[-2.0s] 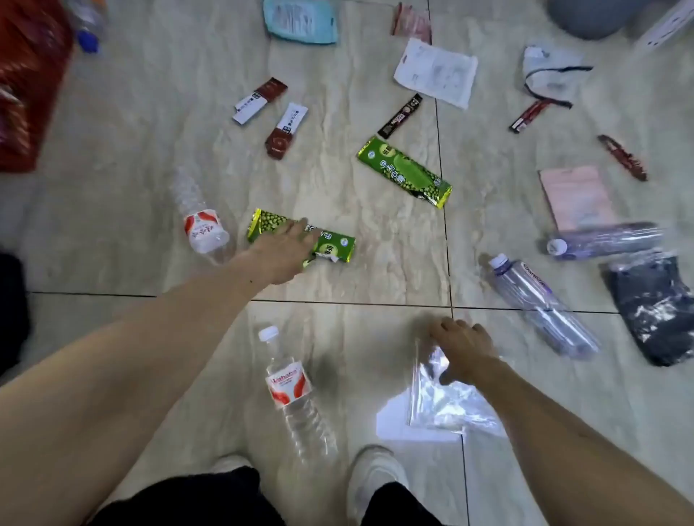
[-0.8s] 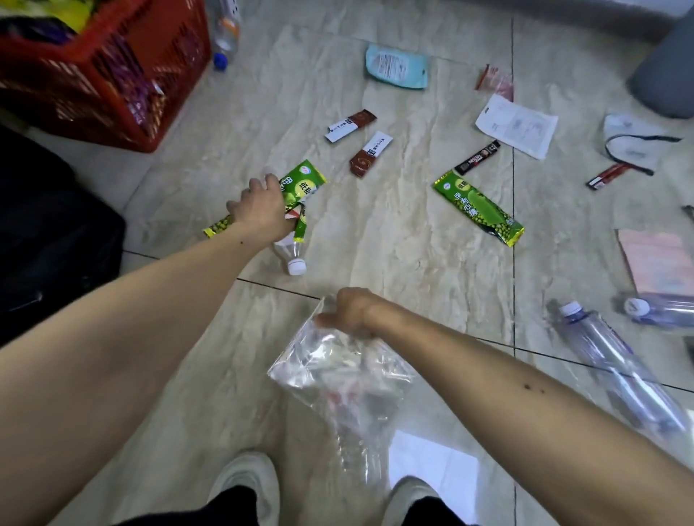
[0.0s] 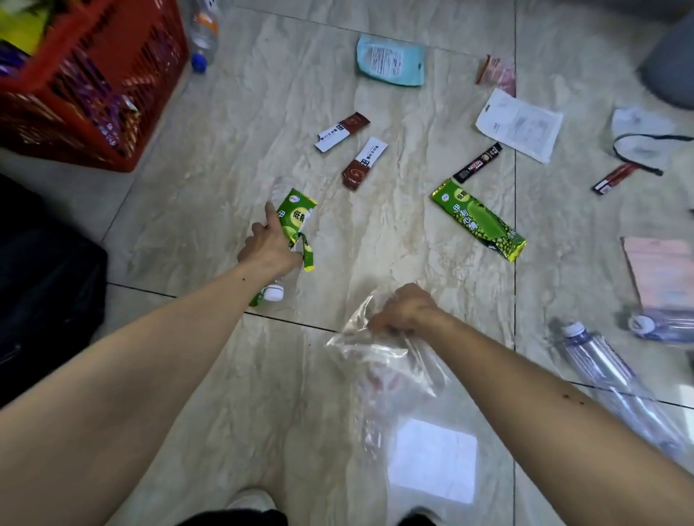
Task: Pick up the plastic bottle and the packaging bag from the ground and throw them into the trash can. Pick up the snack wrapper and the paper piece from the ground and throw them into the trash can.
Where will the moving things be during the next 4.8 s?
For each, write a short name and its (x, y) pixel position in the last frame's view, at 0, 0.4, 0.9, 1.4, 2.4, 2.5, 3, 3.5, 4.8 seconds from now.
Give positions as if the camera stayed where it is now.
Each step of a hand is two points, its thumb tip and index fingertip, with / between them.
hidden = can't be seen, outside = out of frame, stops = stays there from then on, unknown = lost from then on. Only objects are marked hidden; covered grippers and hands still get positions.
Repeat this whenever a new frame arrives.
torn green snack wrapper: (288, 230) (327, 198) outside outside outside outside outside stops
clear bottle with red label: (279, 239) (329, 178) hidden hidden outside outside hidden hidden hidden
clear bottle with red label: (384, 385) (528, 304) hidden outside hidden hidden hidden outside outside
clear plastic bag: (388, 356) (491, 297) outside outside outside outside outside stops
left hand: (302, 257)/(268, 203) (354, 193)/(323, 105) unknown
right hand: (364, 325)/(386, 316) (539, 204)/(578, 205) unknown

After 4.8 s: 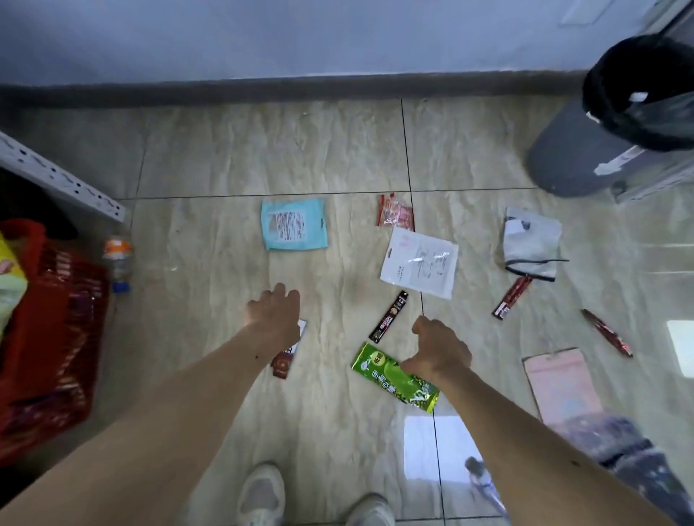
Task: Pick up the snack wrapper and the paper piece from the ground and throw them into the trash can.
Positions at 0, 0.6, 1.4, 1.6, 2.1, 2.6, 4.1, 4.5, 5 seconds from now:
brown and white sachet: hidden (267, 313) (310, 317) (330, 310) (505, 217) outside hidden hidden hidden
brown and white sachet: (290, 349) (290, 349) (299, 345) (311, 344) (479, 276) outside hidden hidden hidden
green snack wrapper: (395, 377) (395, 377) (402, 366) (428, 364) (627, 346) outside (608, 110) stops
dark brown stick wrapper: (388, 317) (388, 317) (393, 343) (424, 336) (653, 292) hidden hidden hidden hidden
left hand: (291, 322)/(289, 299) (304, 349)/(275, 294) (314, 334)/(307, 312) (331, 330)/(324, 310) (508, 257)/(503, 224) (688, 44)/(678, 18) (607, 7)/(600, 4) (422, 11)/(417, 10) (303, 163)/(305, 147)
right hand: (406, 365)/(416, 330) (386, 386)/(364, 323) (388, 359)/(396, 361) (413, 354)/(424, 362) (654, 303)/(658, 319) outside (693, 59)/(690, 55) (574, 69)/(567, 58) (438, 202)/(428, 174)

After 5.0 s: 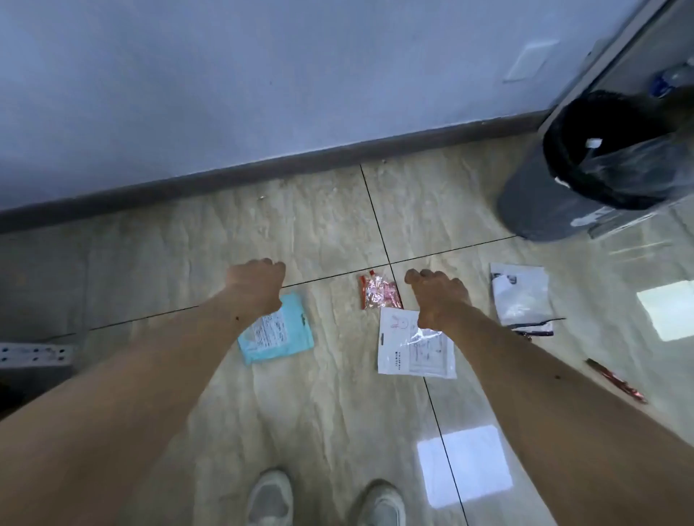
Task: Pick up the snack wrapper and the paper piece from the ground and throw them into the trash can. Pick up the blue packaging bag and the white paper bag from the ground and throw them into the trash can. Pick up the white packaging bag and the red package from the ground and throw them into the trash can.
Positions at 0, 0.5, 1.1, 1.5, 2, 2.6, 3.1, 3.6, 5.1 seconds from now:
light blue pouch: (275, 330) (275, 330) (291, 331) (320, 321) (379, 249) (577, 155) (604, 118) (590, 153) (590, 153)
white printed pouch: (416, 344) (416, 344) (405, 350) (443, 352) (548, 312) (687, 211) (644, 164) (607, 155) (607, 155)
small red and clear wrapper: (380, 291) (380, 291) (431, 276) (485, 261) (597, 228) hidden hidden hidden hidden
left hand: (273, 297)/(272, 275) (282, 338)/(305, 284) (298, 310)/(307, 296) (326, 286)/(335, 286) (390, 177)/(408, 184) (669, 43)/(663, 49) outside (689, 42)/(676, 38) (507, 298)/(527, 272)
right hand: (430, 315)/(413, 280) (400, 338)/(373, 288) (391, 329)/(393, 307) (434, 322)/(444, 311) (612, 246)/(641, 224) outside outside outside (512, 361)/(526, 365)

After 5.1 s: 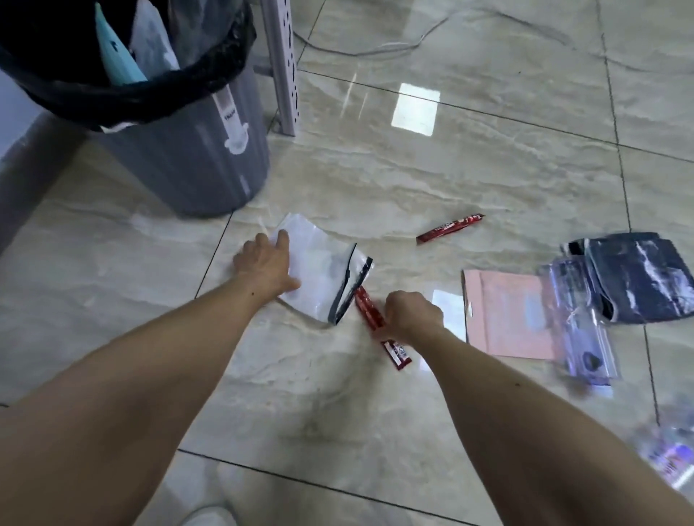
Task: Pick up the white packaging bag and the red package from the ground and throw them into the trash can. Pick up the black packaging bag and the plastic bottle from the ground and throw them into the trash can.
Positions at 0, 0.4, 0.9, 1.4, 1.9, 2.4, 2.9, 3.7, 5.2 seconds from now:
white bag with black strip: (321, 269) (313, 280) (301, 253) (164, 33) outside (71, 49) stops
red stick wrapper: (381, 328) (406, 320) (445, 272) outside outside outside hidden hidden hidden
purple-tinted plastic bottle: (579, 323) (579, 323) (579, 323) (579, 323) (579, 323) (579, 323) (579, 323) (579, 323) (556, 314)
left hand: (296, 286)/(280, 236) (277, 277)/(264, 235) (255, 197)/(250, 199) outside outside outside outside outside (597, 306)/(590, 249)
right hand: (376, 337)/(390, 320) (408, 326)/(409, 318) (444, 260)/(445, 273) outside outside outside outside outside (599, 311)/(630, 295)

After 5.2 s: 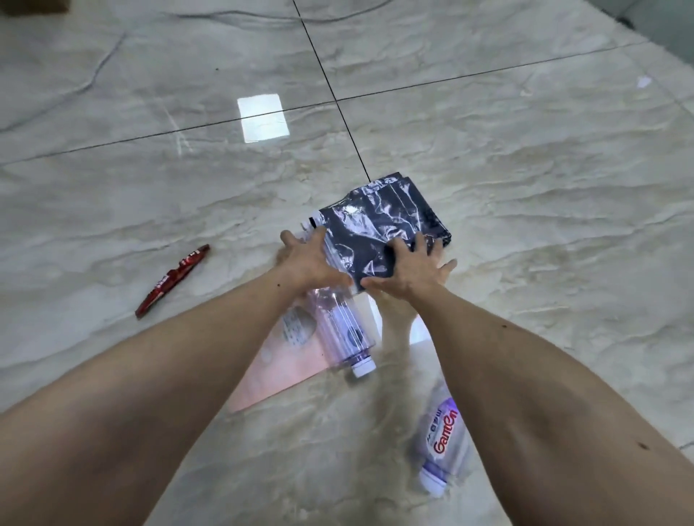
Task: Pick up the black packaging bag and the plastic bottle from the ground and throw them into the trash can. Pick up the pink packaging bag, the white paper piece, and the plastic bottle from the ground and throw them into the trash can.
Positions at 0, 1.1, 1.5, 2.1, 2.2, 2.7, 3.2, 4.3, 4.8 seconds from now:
black packaging bag: (382, 226) (400, 206) (3, 6) hidden hidden outside outside stops
purple-tinted plastic bottle: (334, 304) (263, 308) outside hidden hidden outside hidden hidden hidden
left hand: (347, 284)/(323, 226) (274, 254)/(254, 157) unknown
right hand: (359, 284)/(390, 247) (459, 198)/(445, 203) unknown

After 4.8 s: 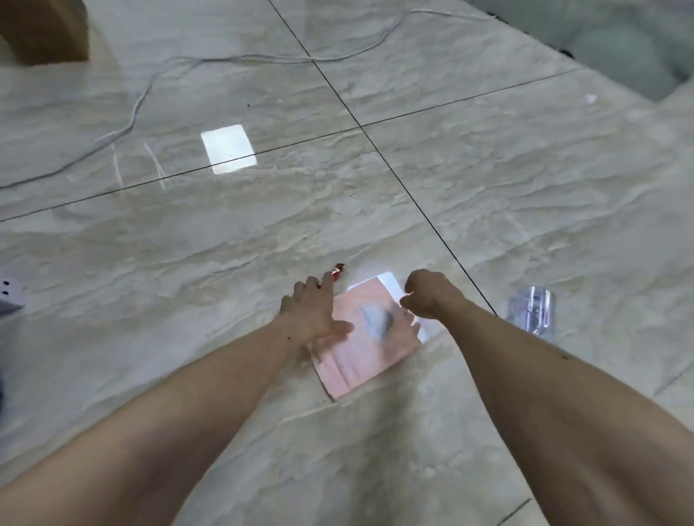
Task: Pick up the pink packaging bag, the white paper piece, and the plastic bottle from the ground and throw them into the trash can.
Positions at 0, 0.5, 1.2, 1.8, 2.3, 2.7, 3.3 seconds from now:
twisted red stick wrapper: (334, 274) (381, 305) (353, 271) (54, 188) hidden hidden hidden
purple-tinted Ganten bottle: (531, 314) (539, 359) (490, 313) (316, 169) hidden hidden hidden
pink pouch: (361, 337) (380, 364) (361, 320) (57, 263) hidden hidden hidden
left hand: (351, 329)/(331, 271) (362, 329)/(360, 301) (344, 292)/(343, 286) (16, 226)/(45, 228) unknown
right hand: (410, 300)/(409, 290) (496, 341)/(526, 310) (474, 312)/(482, 268) (303, 218)/(332, 180) unknown

